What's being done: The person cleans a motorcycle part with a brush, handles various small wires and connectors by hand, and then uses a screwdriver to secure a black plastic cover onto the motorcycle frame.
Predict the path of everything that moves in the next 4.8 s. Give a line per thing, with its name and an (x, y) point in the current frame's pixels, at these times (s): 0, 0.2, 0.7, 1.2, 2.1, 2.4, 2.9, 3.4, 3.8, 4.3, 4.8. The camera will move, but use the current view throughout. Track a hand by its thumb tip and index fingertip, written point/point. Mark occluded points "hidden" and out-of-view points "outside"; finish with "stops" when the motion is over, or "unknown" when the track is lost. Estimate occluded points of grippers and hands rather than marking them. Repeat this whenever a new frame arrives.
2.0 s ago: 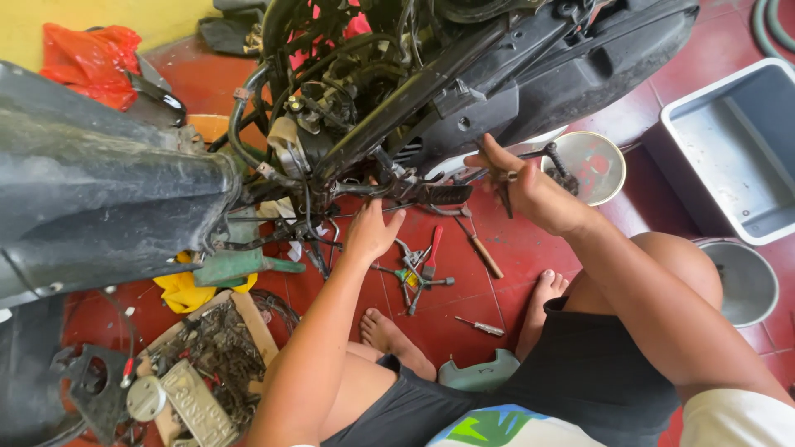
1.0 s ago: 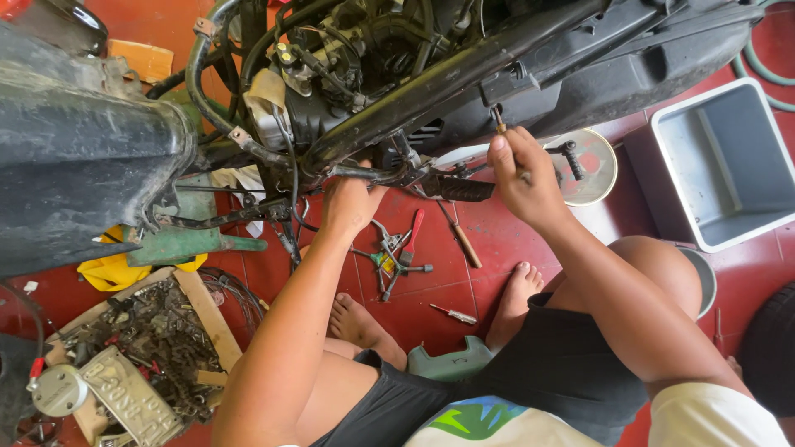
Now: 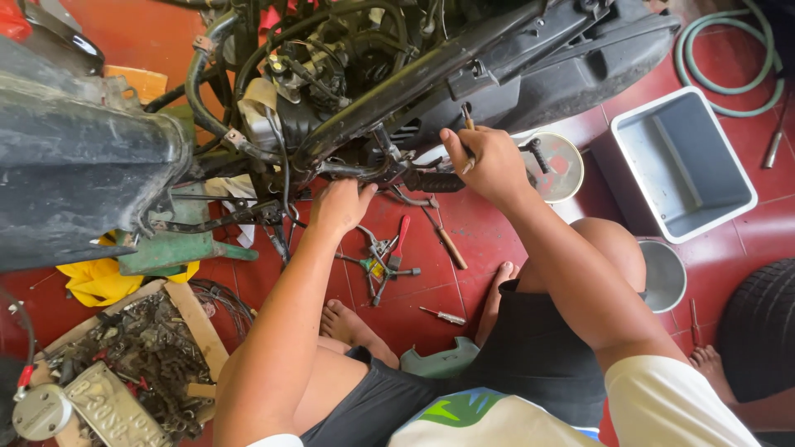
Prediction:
brass-colored Y-shaped socket wrench: (472, 140) (472, 143) (476, 144) (503, 142) (476, 143) (479, 141) (481, 144) (488, 143) (487, 143) (486, 143) (493, 142)
left hand: (371, 189)/(359, 191) (372, 191)/(357, 191) (365, 194)/(351, 175) (368, 193)/(352, 190) stops
right hand: (447, 133)/(468, 161) (446, 138)/(462, 161) (449, 152)/(457, 159) (499, 161)/(505, 125) (459, 142)/(473, 160) (465, 134)/(477, 160) (473, 129)/(472, 166) (480, 124)/(475, 160) (478, 125)/(474, 161) (482, 124)/(475, 159) (501, 116)/(489, 152)

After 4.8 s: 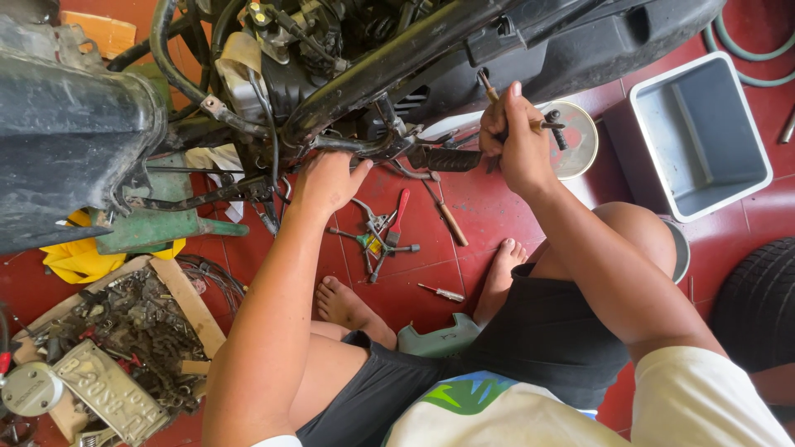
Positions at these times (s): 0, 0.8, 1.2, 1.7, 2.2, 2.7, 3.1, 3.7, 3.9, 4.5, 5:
brass-colored Y-shaped socket wrench: (508, 117) (491, 120) (487, 124) (503, 120) (493, 121) (502, 121) (506, 116) (479, 122) (495, 121) (502, 124) (498, 127)
left hand: (368, 167)/(352, 166) (380, 201)/(360, 204) (454, 173)/(473, 146) (481, 166)/(481, 141) (498, 174)/(491, 158) (524, 169)/(540, 127) (481, 166)/(481, 158) (524, 174)/(492, 161) (510, 168)/(496, 156) (493, 175)/(497, 142) (472, 139)/(465, 102)
right hand: (519, 87)/(502, 128) (485, 119)/(484, 103) (477, 128)/(487, 83) (538, 112)/(540, 113) (470, 132)/(474, 97) (492, 135)/(489, 84) (516, 132)/(522, 90) (486, 129)/(466, 120) (506, 133)/(489, 112) (492, 143)/(488, 125) (500, 143)/(491, 125)

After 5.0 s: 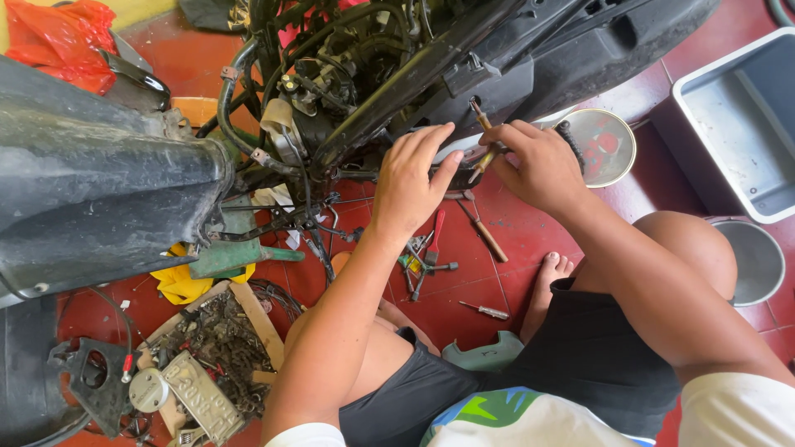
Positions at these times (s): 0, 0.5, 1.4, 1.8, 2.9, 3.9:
brass-colored Y-shaped socket wrench: (496, 143) (507, 134) (491, 134) (502, 137) (503, 122) (505, 134)
left hand: (463, 157)/(455, 126) (462, 139)/(454, 100) (502, 173)/(489, 167) (497, 168)/(485, 170) (491, 158)/(490, 165) (467, 135)/(473, 98)
right hand: (500, 157)/(488, 142) (502, 140)/(493, 137) (497, 148)/(480, 121) (514, 138)/(528, 113) (542, 119)/(588, 64) (506, 140)/(490, 110)

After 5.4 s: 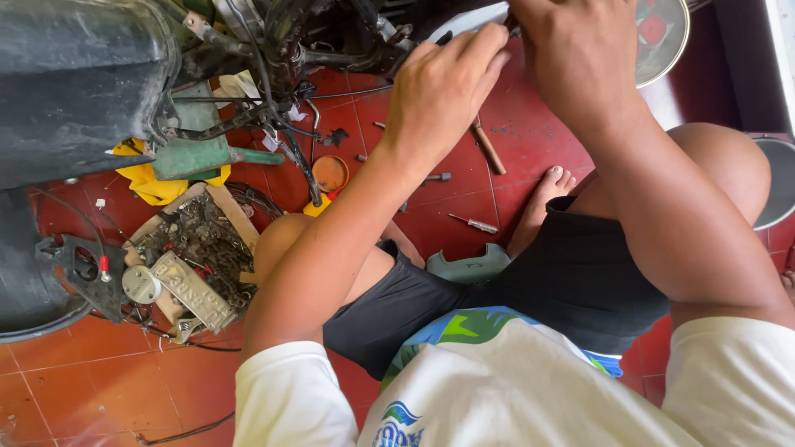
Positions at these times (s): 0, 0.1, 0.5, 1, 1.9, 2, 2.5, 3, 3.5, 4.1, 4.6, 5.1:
brass-colored Y-shaped socket wrench: (512, 21) (514, 15) (516, 17) (510, 28) (503, 174) (488, 195) (451, 190) stops
silver Y-shaped socket wrench with yellow center: (404, 159) (404, 159) (404, 159) (404, 159) (404, 159) (404, 159) (432, 157) (462, 155) (494, 153) (524, 28) (526, 22) (533, 18)
left hand: (504, 58)/(494, 46) (500, 34)/(489, 49) (507, 27)/(492, 48) (482, 32)/(473, 27) (430, 55)/(434, 21) (414, 61)/(415, 26) (368, 72)/(364, 31) (363, 70)/(354, 29) (374, 58)/(379, 19) (453, 25)/outside (469, 32)/outside (470, 40)/outside

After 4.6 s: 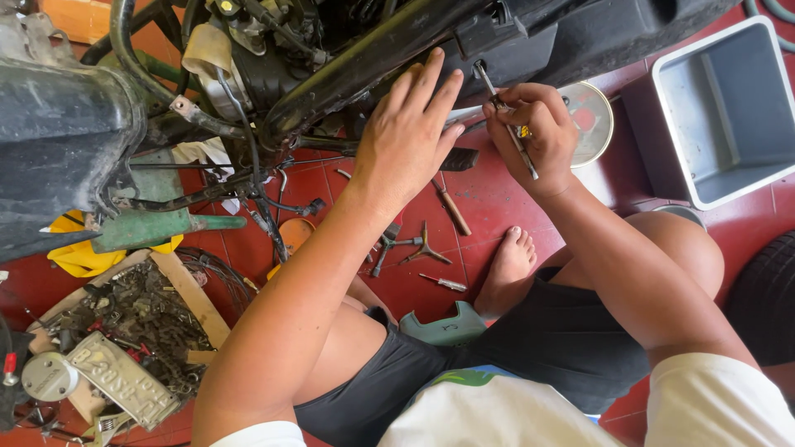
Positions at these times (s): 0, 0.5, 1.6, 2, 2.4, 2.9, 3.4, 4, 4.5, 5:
silver Y-shaped socket wrench with yellow center: (514, 128) (519, 124) (511, 129) (497, 123) (500, 113) (509, 117) (512, 119) (507, 109) (503, 111) (502, 118)
left hand: (459, 128)/(458, 75) (459, 134)/(460, 96) (464, 128)/(472, 90) (487, 108)/(515, 80) (487, 111)/(500, 84) (435, 100)/(416, 59) (436, 96)/(418, 57) (438, 93)/(418, 49) (439, 92)/(418, 43) (447, 92)/(418, 43)
right hand: (493, 107)/(508, 121) (496, 101)/(517, 114) (488, 108)/(503, 116) (505, 119)/(496, 101) (501, 106)/(485, 113) (506, 109)/(490, 117) (507, 105)/(497, 122) (495, 94)/(494, 106) (491, 96)/(511, 116) (483, 101)/(492, 118)

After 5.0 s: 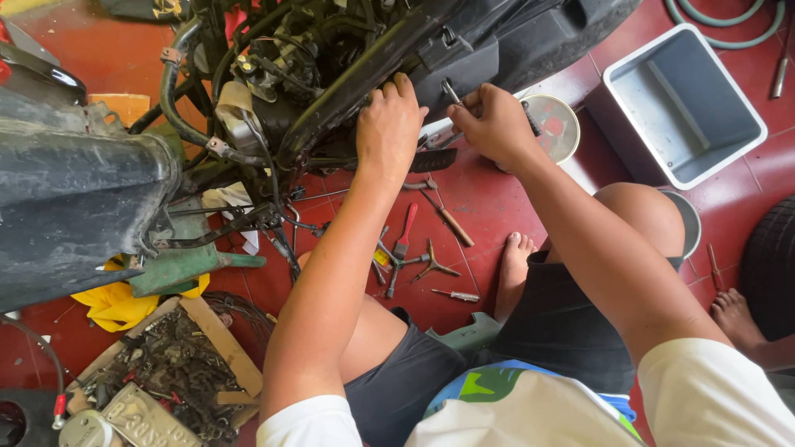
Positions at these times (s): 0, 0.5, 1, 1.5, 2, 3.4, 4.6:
silver Y-shaped socket wrench with yellow center: (470, 117) (465, 117) (469, 119) (463, 113) (469, 115) (471, 107) (509, 81)
left hand: (426, 112)/(397, 76) (424, 114)/(399, 80) (428, 119)/(408, 67) (427, 117)/(409, 73) (429, 122)/(411, 71) (427, 112)/(417, 68) (442, 112)/(424, 57)
right hand: (453, 109)/(464, 121) (454, 99)/(458, 111) (468, 102)/(470, 98) (451, 102)/(467, 103) (460, 110)/(469, 93) (468, 104)/(460, 87) (472, 101)/(499, 35)

